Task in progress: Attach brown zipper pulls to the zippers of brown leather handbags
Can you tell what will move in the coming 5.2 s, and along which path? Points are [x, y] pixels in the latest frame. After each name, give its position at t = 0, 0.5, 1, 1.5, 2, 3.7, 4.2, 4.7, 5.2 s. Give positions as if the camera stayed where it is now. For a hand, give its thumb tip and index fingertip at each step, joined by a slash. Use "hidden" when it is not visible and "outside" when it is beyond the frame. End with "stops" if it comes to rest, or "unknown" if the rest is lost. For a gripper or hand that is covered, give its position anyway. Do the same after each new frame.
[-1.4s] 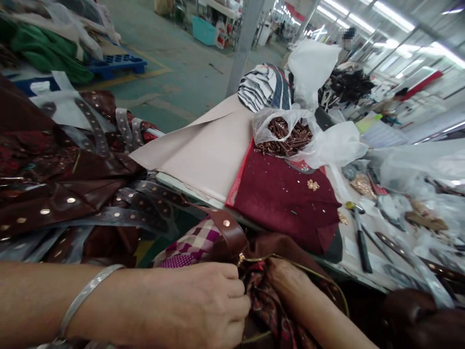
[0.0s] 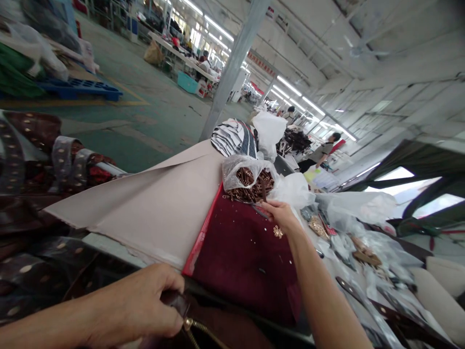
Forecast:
brown leather handbag: [211, 328] outside outside outside outside outside [225, 339] outside outside
brown zipper pull: [264, 205] [261, 280] [235, 323] [288, 334] [249, 277] hidden [249, 284] stops
yellow-headed hammer with black handle: [328, 289] [328, 289] [328, 289] [328, 289] [328, 289] [248, 303] [333, 279] [331, 289] [331, 289]
left hand: [173, 327]/[171, 329] outside/[169, 344] outside [186, 314]/[157, 308] [224, 297]/[234, 274] [223, 300]/[233, 276] [215, 300]/[237, 288] unknown
right hand: [259, 203]/[260, 208] [236, 305]/[237, 287] outside/[195, 344] [246, 336]/[246, 326] [240, 276]/[237, 276] outside/[255, 333] [339, 306]/[341, 296] [306, 268]/[302, 267] [296, 267]/[295, 268]

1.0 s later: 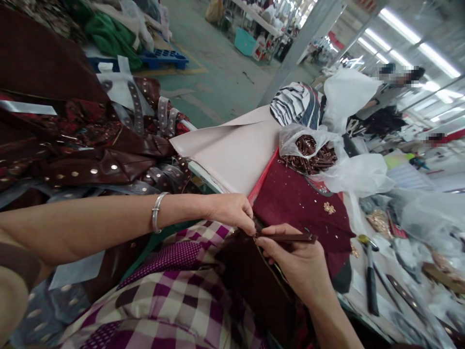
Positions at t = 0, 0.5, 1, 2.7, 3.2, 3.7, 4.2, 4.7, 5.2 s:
brown leather handbag: [258, 286] [270, 264] [266, 252] [266, 261] [276, 247] [270, 248] [262, 249] [254, 286] [266, 317]
brown zipper pull: [289, 238] [335, 260] [295, 225] hidden [294, 229] [294, 229] [294, 229] hidden hidden
yellow-headed hammer with black handle: [371, 275] [371, 275] [371, 275] [287, 244] [380, 269] [373, 277] stops
left hand: [256, 235]/[245, 233] [264, 210]/[241, 205] [275, 226]/[284, 216] [270, 231]/[280, 219] [269, 224]/[287, 224] unknown
right hand: [259, 238]/[261, 235] [301, 243]/[298, 242] [289, 218]/[285, 219] [299, 280]/[293, 261] [381, 287]/[387, 283] [349, 247]/[344, 246] [348, 230]/[344, 234] [241, 228]/[242, 224] [245, 260]/[253, 244]

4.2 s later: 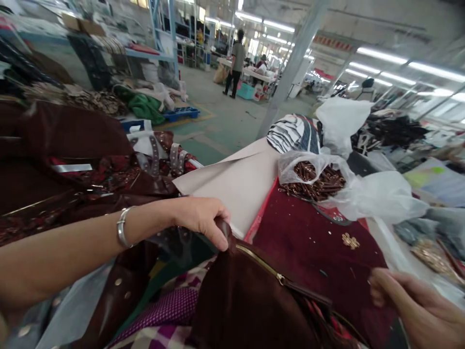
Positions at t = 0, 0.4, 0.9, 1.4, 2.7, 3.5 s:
brown leather handbag: [254, 305] outside outside outside outside outside
left hand: [229, 252]/[221, 237] [213, 290]/[213, 269] [211, 340]/[207, 321] unknown
right hand: [374, 276]/[373, 280] [218, 279]/[226, 271] [224, 322]/[236, 300] outside/[259, 347] [357, 244]/[352, 247] outside

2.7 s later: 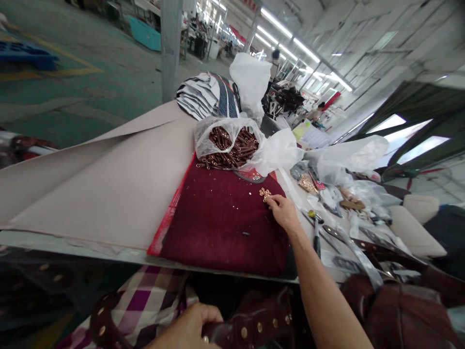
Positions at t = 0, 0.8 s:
brown leather handbag: [254, 325] [255, 347]
left hand: outside/[218, 338] outside
right hand: [267, 197]/[265, 200] outside

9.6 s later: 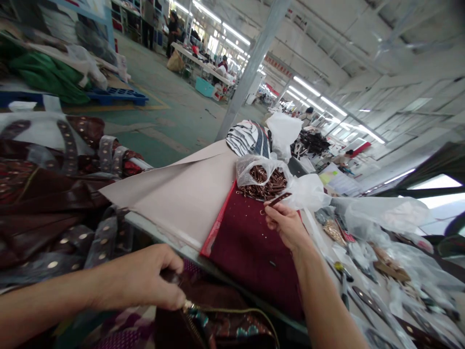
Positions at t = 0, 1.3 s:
brown leather handbag: [218, 318] outside
brown zipper pull: [278, 201] outside
left hand: [177, 300]/[161, 296] [201, 311]/[179, 297]
right hand: [264, 207]/[264, 208] [251, 343]/[227, 342]

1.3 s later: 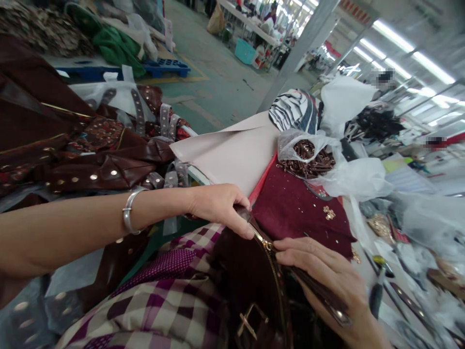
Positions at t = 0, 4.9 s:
brown leather handbag: [258, 296] [261, 234]
brown zipper pull: [316, 286] [296, 232]
left hand: [258, 237]/[237, 227] [237, 236]/[232, 223]

